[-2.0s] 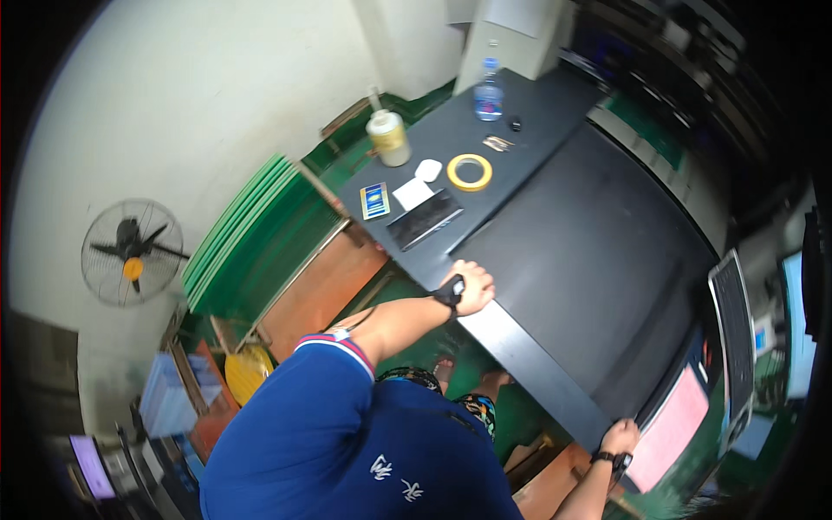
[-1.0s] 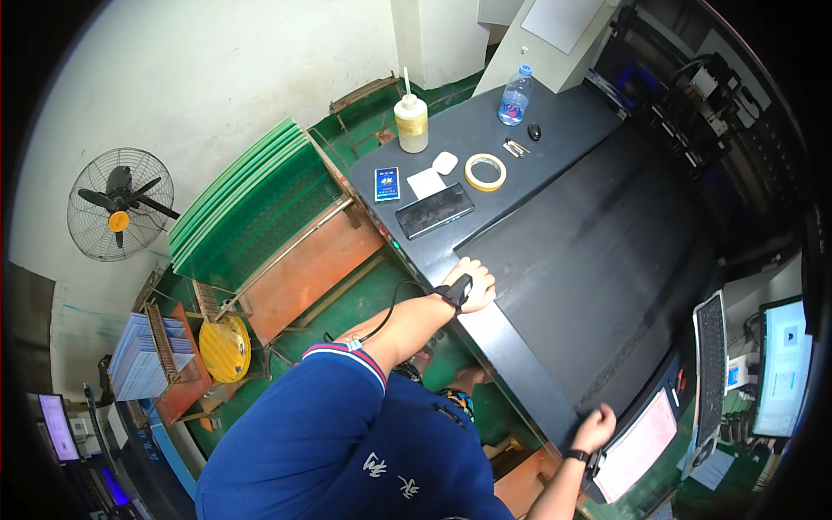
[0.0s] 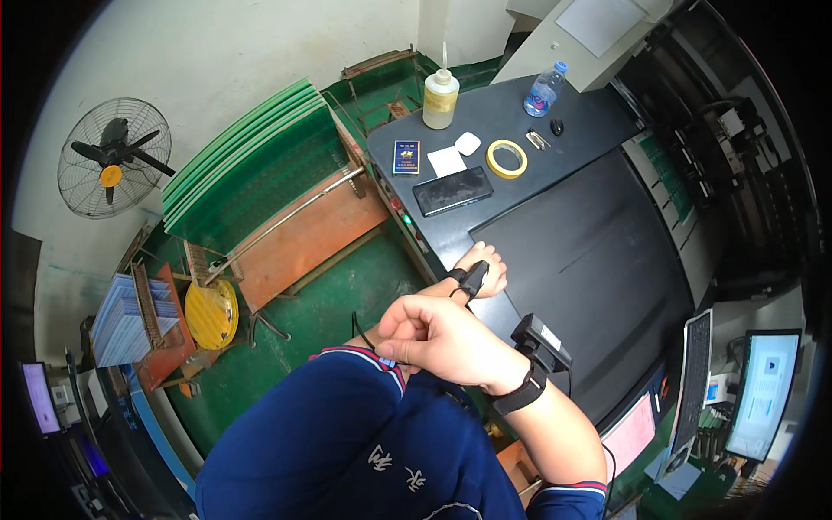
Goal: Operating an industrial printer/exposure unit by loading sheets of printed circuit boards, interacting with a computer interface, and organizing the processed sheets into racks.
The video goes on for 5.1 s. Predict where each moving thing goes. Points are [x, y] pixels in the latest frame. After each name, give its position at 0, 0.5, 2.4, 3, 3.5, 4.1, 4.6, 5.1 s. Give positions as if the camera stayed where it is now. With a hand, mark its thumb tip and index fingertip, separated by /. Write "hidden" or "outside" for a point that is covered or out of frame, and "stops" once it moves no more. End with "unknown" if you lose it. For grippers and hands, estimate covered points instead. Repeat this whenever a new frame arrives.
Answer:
right hand: [380, 353]/[385, 344] [378, 329]/[382, 324] [390, 342]/[385, 335] [384, 352]/[379, 348] [382, 361]/[379, 355] [388, 355]/[384, 341] [380, 370]/[376, 351] [377, 368]/[370, 346]

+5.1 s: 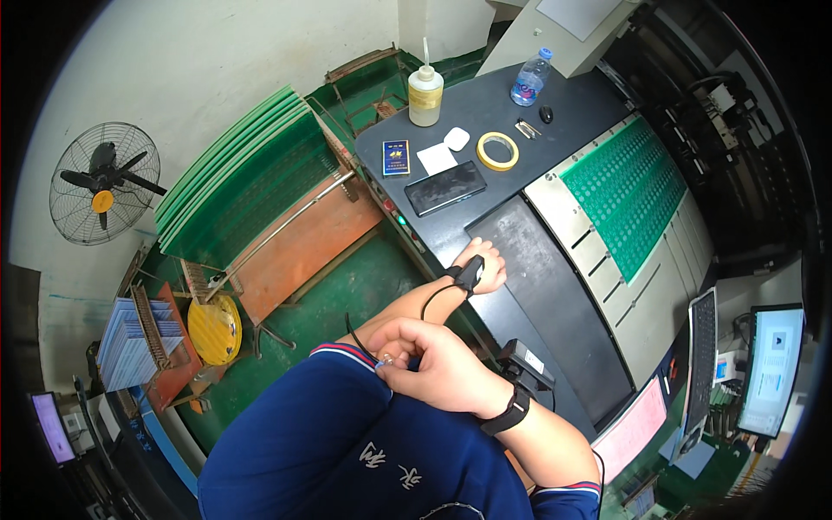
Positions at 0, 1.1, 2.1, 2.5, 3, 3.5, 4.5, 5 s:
green circuit board panel: [627, 194] [627, 194] [627, 194] [627, 194] [627, 194] [627, 194] [627, 194] [689, 175]
left hand: [501, 272]/[491, 271] [487, 256]/[475, 252] [480, 245]/[469, 243] [470, 241]/[460, 240] [474, 236]/[461, 234] [474, 239]/[462, 237] [472, 251]/[464, 252] [476, 252]/[467, 255]
right hand: [381, 374]/[372, 353] [571, 399]/[575, 399] [580, 406]/[578, 405] [573, 402]/[572, 402] [575, 399]/[576, 399] [574, 403]/[575, 403] [627, 307]/[623, 298] [619, 291]/[616, 288]

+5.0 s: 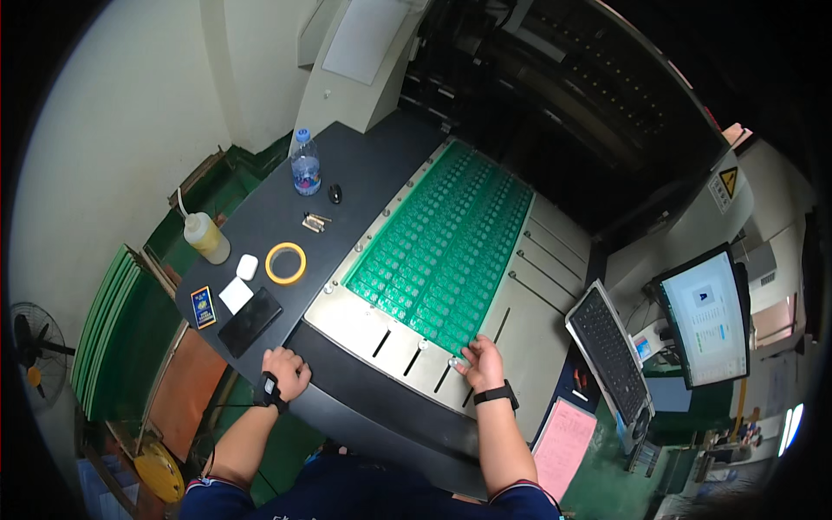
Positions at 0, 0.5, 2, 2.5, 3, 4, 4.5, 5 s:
green circuit board panel: [443, 239] [445, 244] [443, 361] [445, 259] [439, 245] [429, 273] stops
left hand: [303, 367]/[297, 372] [306, 366]/[299, 371] [355, 311]/[362, 307] [316, 374]/[313, 374] [314, 372]/[309, 374] [324, 395]/[323, 377] outside outside
right hand: [473, 341]/[471, 337] [481, 330]/[480, 325] [503, 404]/[488, 401] [500, 328]/[496, 324] [470, 337]/[477, 323] [470, 433]/[474, 422] [467, 437]/[476, 423] [364, 484]/[368, 482]

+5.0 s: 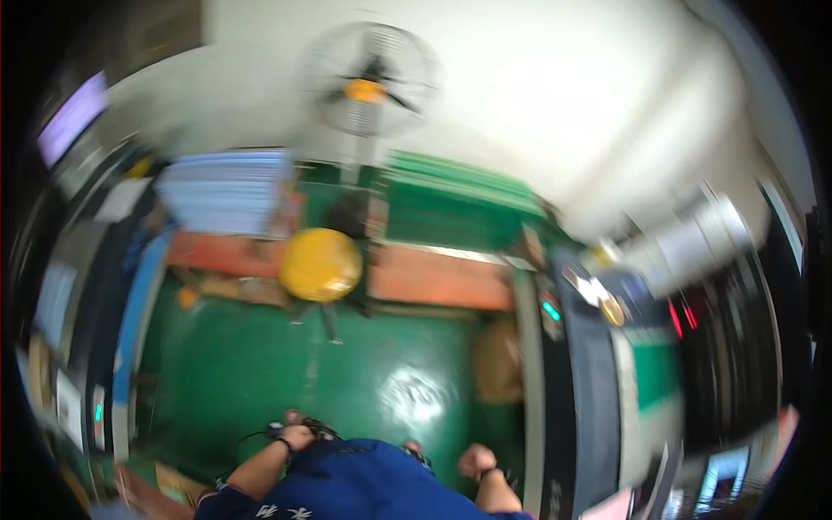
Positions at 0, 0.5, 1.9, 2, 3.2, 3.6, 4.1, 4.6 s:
left hand: [307, 435]/[305, 439] [213, 446]/[213, 449] [77, 365]/[73, 367] [78, 366]/[73, 369] [52, 340]/[57, 334] [42, 357]/[47, 354] unknown
right hand: [472, 456]/[472, 458] [331, 298]/[330, 300] [89, 267]/[93, 269] [88, 267]/[93, 268] [81, 235]/[80, 236] [95, 251]/[90, 258] [81, 307]/[76, 325] [50, 356]/[56, 374]

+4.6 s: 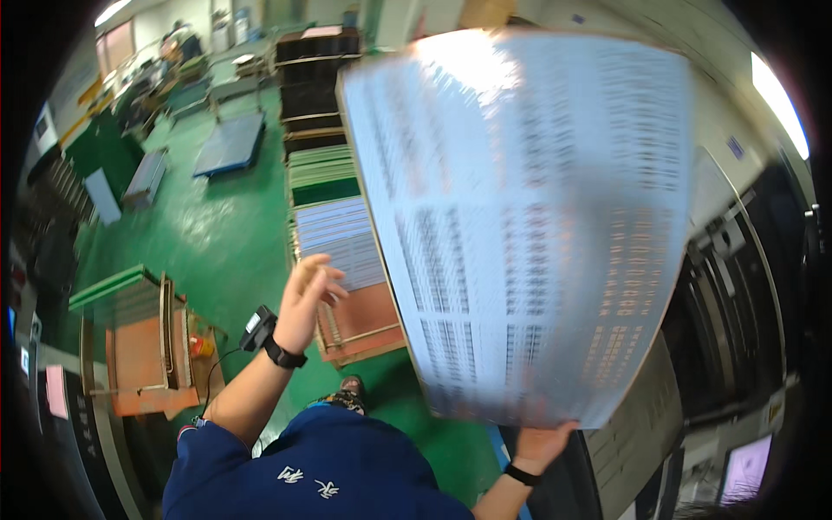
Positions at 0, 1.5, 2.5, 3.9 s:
light blue circuit board panel: [523, 234] [405, 236] [398, 237] [384, 223]
left hand: [327, 279]/[334, 262] [283, 300]/[286, 298] [289, 272]/[295, 280] [295, 267]/[291, 266]
right hand: [580, 423]/[566, 395] [527, 208]/[508, 209] [524, 208]/[512, 211] [505, 225]/[502, 226]

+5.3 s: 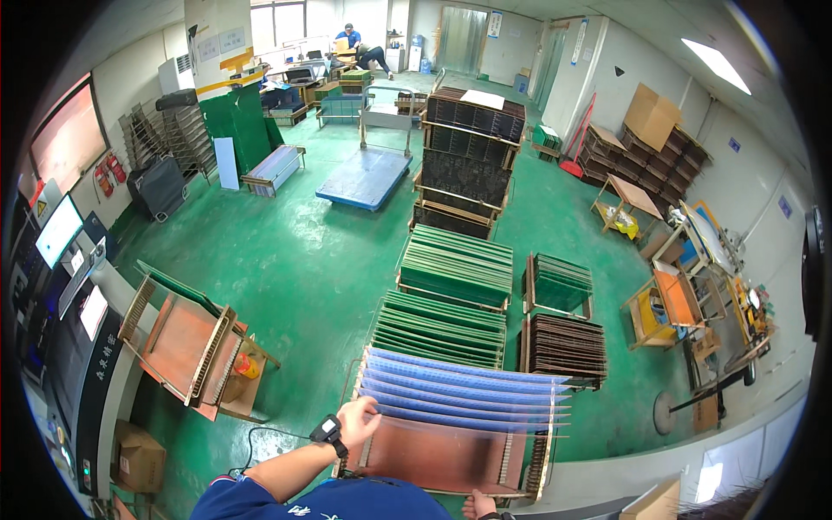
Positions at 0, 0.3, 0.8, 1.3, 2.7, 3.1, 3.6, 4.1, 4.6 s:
left hand: [379, 417]/[375, 402] [396, 423]/[394, 416] [401, 423]/[399, 420] [386, 415]/[384, 412] [400, 417]/[397, 412] [402, 418]/[398, 415] [403, 417]/[399, 414] [385, 420]/[389, 414] [328, 448]/[331, 442]
right hand: [471, 491]/[464, 499] [458, 482]/[452, 488] [451, 486]/[448, 491] [464, 484]/[474, 490] [482, 491]/[483, 490] [483, 495]/[486, 501] [487, 491]/[489, 494] [494, 488]/[495, 490] [507, 482]/[509, 488]

